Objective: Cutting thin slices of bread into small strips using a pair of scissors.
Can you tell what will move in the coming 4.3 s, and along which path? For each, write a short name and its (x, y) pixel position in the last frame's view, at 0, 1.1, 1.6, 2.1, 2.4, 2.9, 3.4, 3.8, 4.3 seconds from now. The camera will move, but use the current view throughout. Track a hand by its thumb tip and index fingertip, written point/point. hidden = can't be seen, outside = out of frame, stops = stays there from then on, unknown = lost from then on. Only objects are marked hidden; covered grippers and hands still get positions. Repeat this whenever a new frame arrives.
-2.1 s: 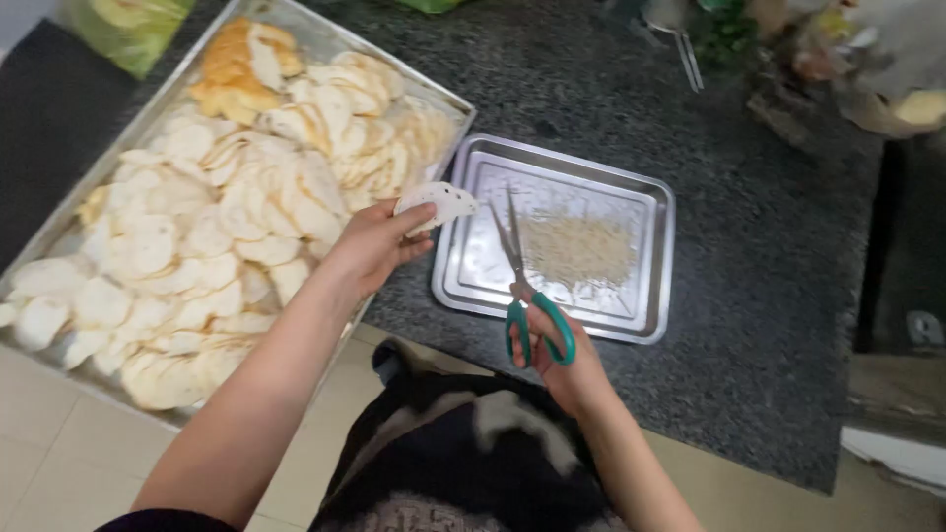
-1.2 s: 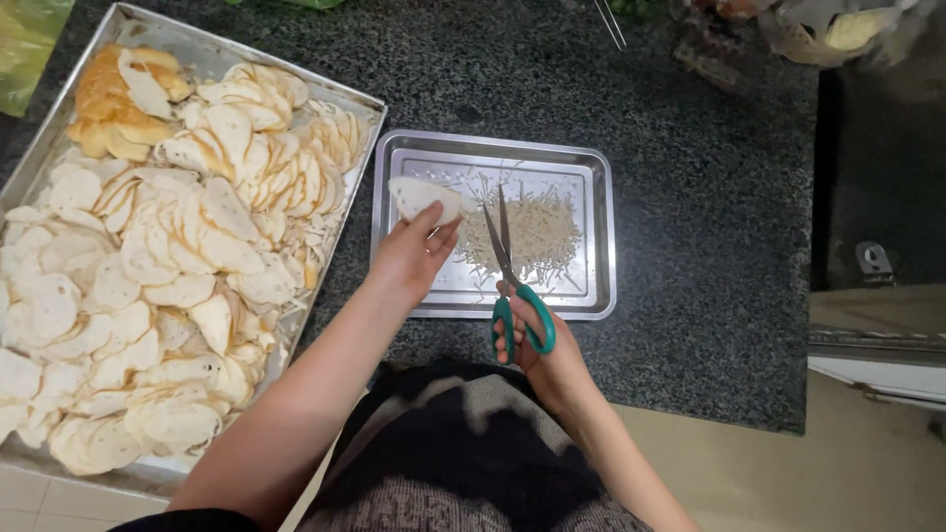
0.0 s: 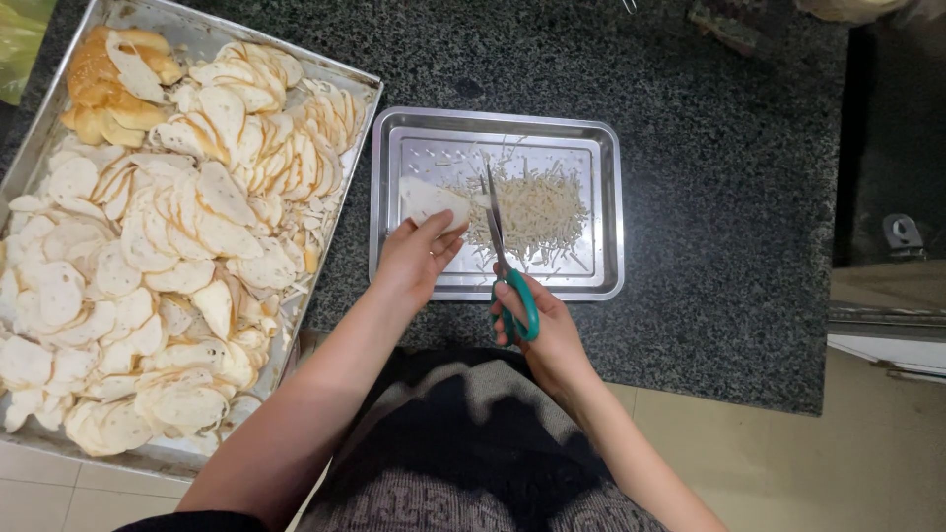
green-handled scissors: (504, 267) (483, 278) (492, 277) stops
thin oval bread slice: (433, 204) (380, 238) stops
left hand: (450, 213)/(435, 212) (460, 210)/(459, 215) (463, 207)/(462, 216) stops
right hand: (496, 283)/(495, 270) (478, 303)/(482, 281) (481, 300)/(487, 274) (489, 292)/(493, 277) (490, 290)/(493, 276) (484, 298)/(494, 274) (491, 289)/(495, 276) stops

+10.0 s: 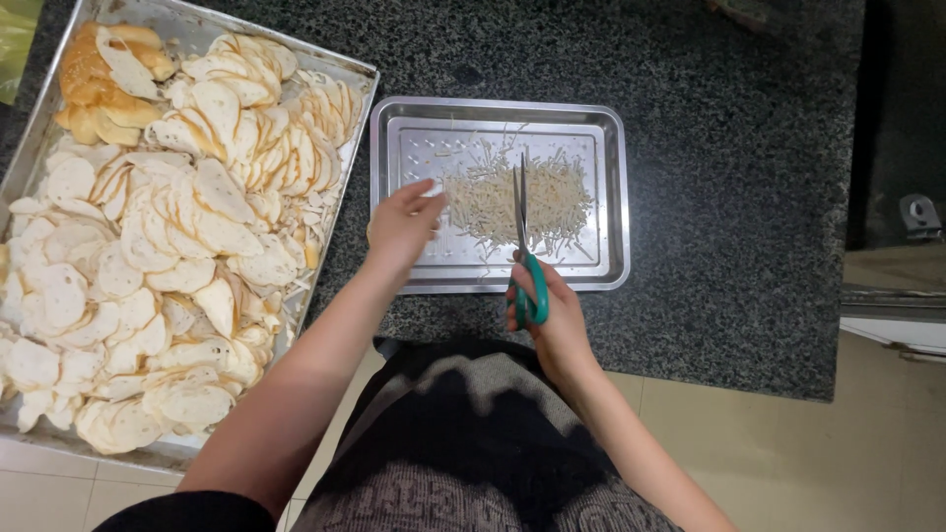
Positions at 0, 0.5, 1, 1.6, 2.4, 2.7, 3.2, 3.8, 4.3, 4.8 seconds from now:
green-handled scissors: (525, 253) (517, 256) (511, 257) stops
thin oval bread slice: (384, 227) (385, 226) (402, 203) (443, 175) (442, 177) (448, 180) stops
left hand: (441, 198)/(426, 185) (394, 243)/(367, 220) (392, 217)/(384, 208) (408, 183)/(411, 176) (439, 192)/(422, 190) (441, 195)/(428, 195) (444, 194)/(424, 198) (448, 191)/(426, 197) stops
right hand: (515, 265)/(514, 259) (507, 270)/(508, 261) (503, 273)/(503, 263) (503, 271)/(496, 262) (499, 271)/(497, 254) (493, 274)/(497, 253) (501, 269)/(499, 252) (499, 267)/(500, 254) (501, 268)/(501, 253) (493, 276)/(500, 252)

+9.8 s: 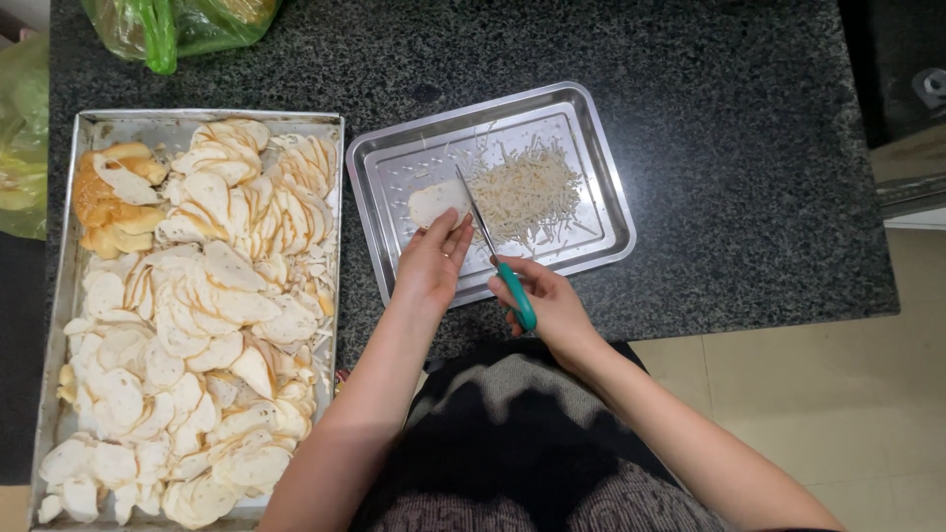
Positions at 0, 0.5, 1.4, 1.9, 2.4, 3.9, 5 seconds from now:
left hand: (453, 211)/(442, 217) (450, 209)/(439, 218) (450, 215)/(436, 220) (432, 213)/(428, 224) (439, 213)/(425, 220) (449, 218)/(429, 219) (448, 215)/(430, 218)

